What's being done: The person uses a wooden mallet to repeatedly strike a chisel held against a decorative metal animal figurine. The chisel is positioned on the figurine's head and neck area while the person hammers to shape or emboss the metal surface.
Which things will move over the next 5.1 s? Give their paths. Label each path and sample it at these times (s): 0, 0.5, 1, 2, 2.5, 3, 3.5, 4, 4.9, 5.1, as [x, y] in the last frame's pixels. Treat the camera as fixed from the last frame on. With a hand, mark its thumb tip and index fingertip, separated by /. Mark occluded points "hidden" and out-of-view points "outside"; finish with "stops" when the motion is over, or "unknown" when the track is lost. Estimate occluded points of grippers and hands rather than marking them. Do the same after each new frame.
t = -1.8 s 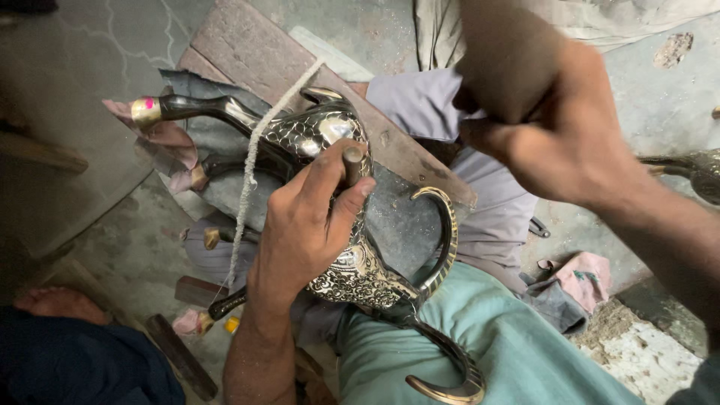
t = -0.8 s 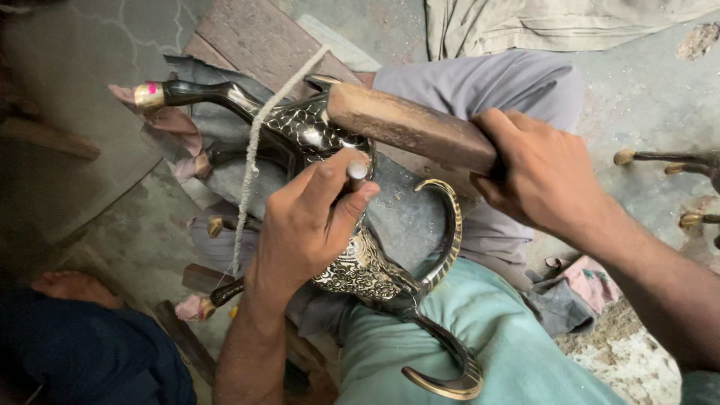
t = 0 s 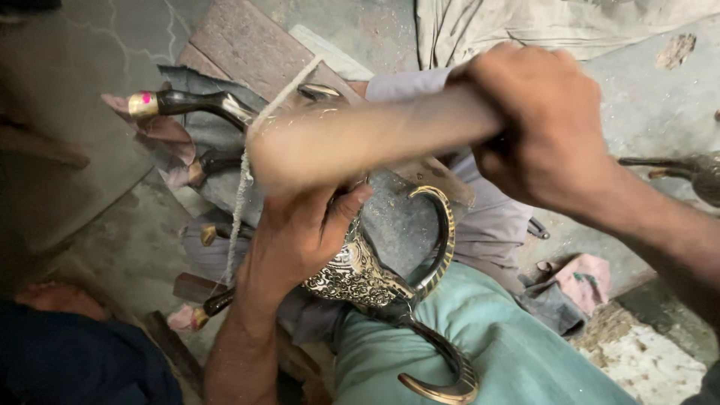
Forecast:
wooden mallet stick: [388, 132] [505, 69] [528, 63] [429, 126] [396, 136] [535, 66] [482, 104] [472, 109] [477, 118] [465, 96]
metal chisel: [352, 173] [363, 172] [365, 173] [359, 186] [357, 188] [362, 177] [357, 175] [207, 213] [280, 171] [302, 151]
left hand: [367, 190]/[358, 158] [376, 191]/[364, 146] [371, 196]/[359, 154] [375, 199]/[358, 172] [371, 197]/[366, 161] [369, 202]/[364, 161] [370, 196]/[360, 142] [237, 207]/[211, 185] [313, 178]/[279, 144] [335, 164]/[305, 139]
right hand: [485, 140]/[463, 95] [471, 133]/[473, 109] [470, 134]/[481, 120] [515, 151]/[508, 97] [503, 150]/[501, 119] [472, 146]/[479, 126] [504, 148]/[501, 109] [506, 158]/[516, 114] [479, 181]/[499, 146] [475, 181]/[487, 121]

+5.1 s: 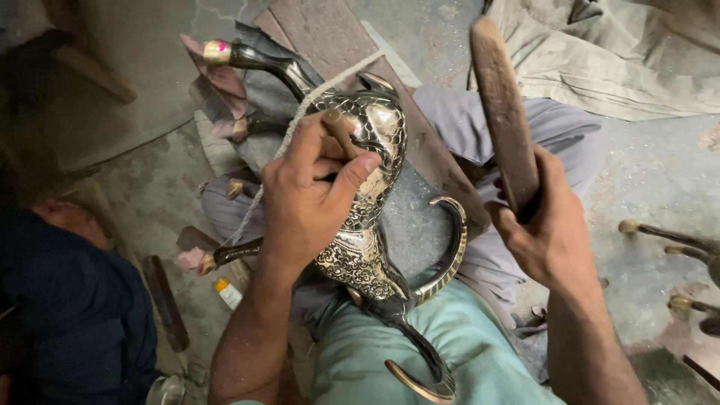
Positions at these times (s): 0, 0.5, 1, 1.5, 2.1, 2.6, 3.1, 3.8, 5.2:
wooden mallet stick: [506, 124] [466, 90] [393, 204] [505, 141] [496, 109] [433, 84] [544, 34] [504, 24] [526, 76]
metal chisel: [342, 135] [357, 155] [326, 157] [295, 159] [367, 140] [363, 139] [348, 115] [365, 123] [387, 140]
left hand: [369, 155]/[347, 125] [381, 167]/[362, 145] [363, 184]/[345, 178] [324, 171]/[292, 148] [384, 157]/[366, 121] [383, 155]/[367, 139] [374, 136]/[358, 124] [385, 150]/[366, 132] [390, 173]/[378, 131]
right hand: [495, 208]/[521, 154] [553, 151]/[550, 77] [507, 172]/[476, 113] [603, 181]/[598, 117] [552, 131]/[531, 72] [553, 90]/[527, 50] [559, 111]/[580, 41] [528, 78]/[519, 17] [520, 150]/[528, 100]

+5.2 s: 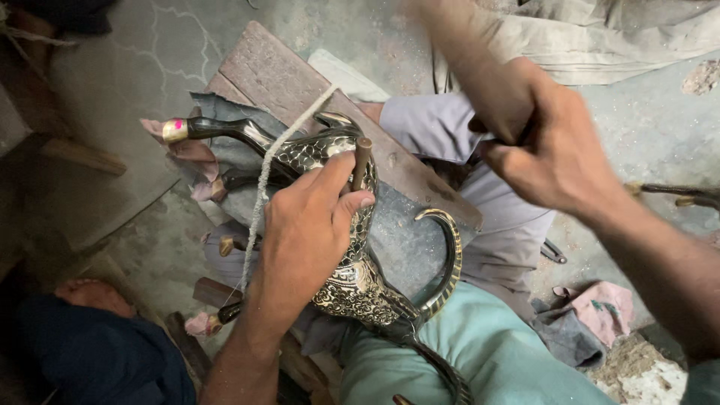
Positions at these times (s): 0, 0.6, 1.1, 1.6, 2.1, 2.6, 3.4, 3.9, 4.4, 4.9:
wooden mallet stick: [484, 73] [443, 150] [461, 170] [492, 206] [534, 213] [530, 175] [459, 80] [540, 43] [523, 28] [404, 111]
metal chisel: [361, 165] [374, 181] [379, 187] [388, 201] [391, 212] [246, 211] [324, 186] [342, 182] [357, 178] [365, 177]
left hand: [371, 196]/[350, 158] [372, 203]/[366, 176] [368, 211]/[374, 177] [363, 215]/[381, 195] [365, 222]/[381, 206] [281, 217]/[253, 186] [349, 194]/[326, 171] [363, 192]/[343, 168] [373, 190]/[356, 168] [382, 191]/[361, 171]
right hand: [495, 146]/[492, 96] [506, 188]/[492, 147] [494, 222]/[497, 179] [486, 255]/[499, 214] [483, 263]/[504, 233] [517, 238]/[535, 207] [488, 156]/[494, 80] [491, 120]/[483, 28] [502, 112]/[493, 55] [500, 100]/[488, 76]

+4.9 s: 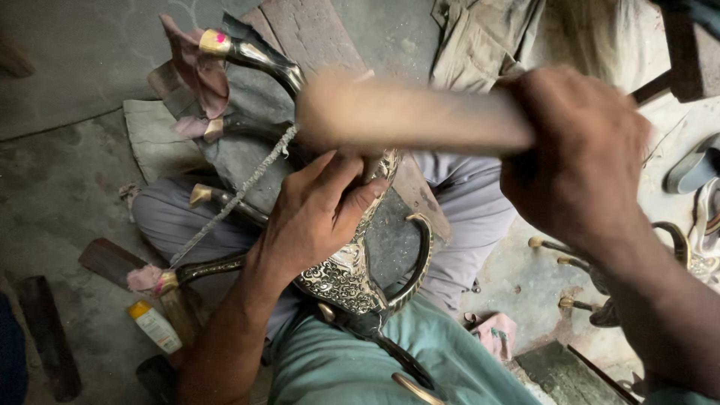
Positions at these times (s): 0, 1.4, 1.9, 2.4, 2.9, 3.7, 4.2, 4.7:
wooden mallet stick: [422, 117] [406, 137] [412, 130] [436, 109] [439, 93] [461, 82] [449, 67] [361, 146]
metal chisel: [370, 166] [358, 180] [356, 181] [355, 175] [353, 177] [349, 173] [338, 173] [342, 187]
left hand: [382, 184]/[368, 159] [373, 189]/[354, 181] [371, 190]/[359, 172] [371, 189]/[366, 162] [367, 192]/[357, 169] [365, 190]/[355, 168] [359, 185]/[344, 160] [359, 194]/[349, 174]
right hand: [505, 133]/[504, 111] [495, 136]/[490, 123] [495, 144]/[490, 105] [485, 128]/[482, 103] [474, 130]/[486, 119] [496, 150]/[487, 115] [498, 154]/[537, 94] [494, 134]/[483, 116]

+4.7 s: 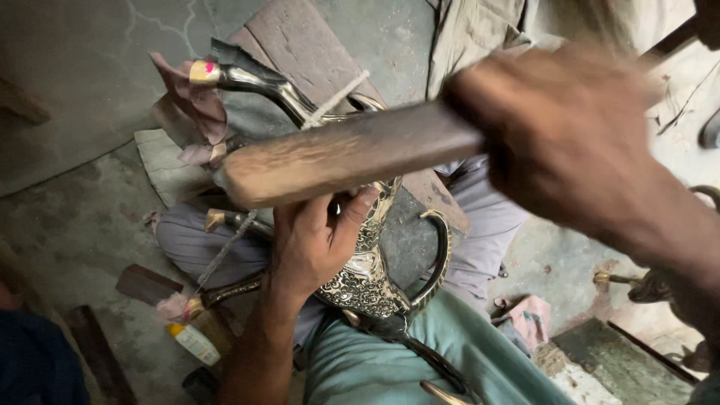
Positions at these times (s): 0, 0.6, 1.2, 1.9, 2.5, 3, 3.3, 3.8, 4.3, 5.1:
wooden mallet stick: [366, 149] [404, 111] [415, 108] [374, 102] [371, 76] [377, 133] [415, 81] [550, 139] [448, 311] [362, 348]
metal chisel: [351, 194] [364, 179] [367, 175] [364, 173] [362, 174] [366, 186] [362, 173] [252, 219] [251, 271] [272, 211]
engraved black and brass horned animal figurine: [362, 230] [362, 230] [362, 230] [362, 230] [362, 230] [362, 230] [362, 230] [362, 230] [347, 225] [337, 244]
left hand: [369, 198]/[356, 180] [382, 189]/[366, 169] [378, 195]/[364, 175] [379, 189]/[367, 158] [376, 195]/[366, 168] [383, 192]/[366, 183] [378, 192]/[369, 156] [296, 217]/[271, 197] [281, 272]/[264, 259] [310, 227]/[284, 205]
right hand: [501, 118]/[488, 101] [506, 98]/[499, 89] [511, 121]/[512, 103] [477, 131]/[492, 100] [504, 130]/[482, 97] [526, 113]/[527, 116] [502, 126]/[499, 97] [531, 232]/[533, 205] [456, 377]/[455, 315] [426, 374]/[409, 337]

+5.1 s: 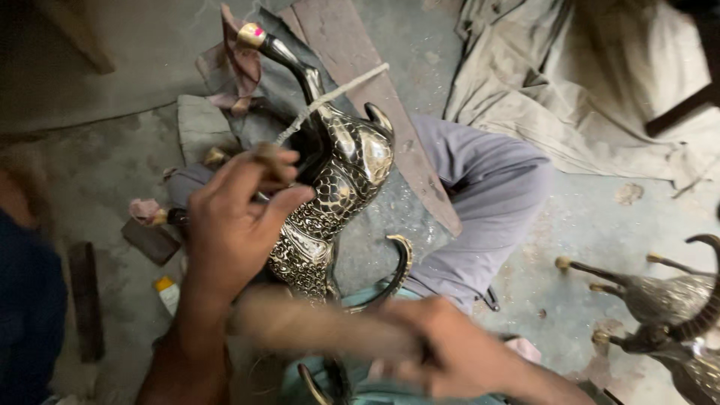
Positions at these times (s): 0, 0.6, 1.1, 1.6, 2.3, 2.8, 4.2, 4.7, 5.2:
wooden mallet stick: [332, 332] [437, 193] [473, 175] [437, 184] [506, 166] [436, 186] [423, 203] [500, 149] [409, 96]
metal chisel: [276, 166] [373, 178] [368, 174] [361, 170] [360, 176] [347, 168] [338, 160] [331, 143] [331, 145]
left hand: [307, 191]/[288, 164] [361, 204]/[369, 162] [355, 200]/[360, 167] [350, 198]/[359, 164] [344, 202]/[352, 168] [345, 197]/[349, 157] [341, 186]/[341, 149] [335, 179]/[324, 143] [333, 182]/[319, 151]
right hand: [390, 372]/[381, 331] [451, 244]/[466, 196] [486, 219]/[500, 179] [474, 226]/[477, 182] [470, 220]/[495, 178] [465, 217]/[465, 175] [463, 245]/[465, 204] [453, 239]/[461, 202] [435, 154]/[449, 112]

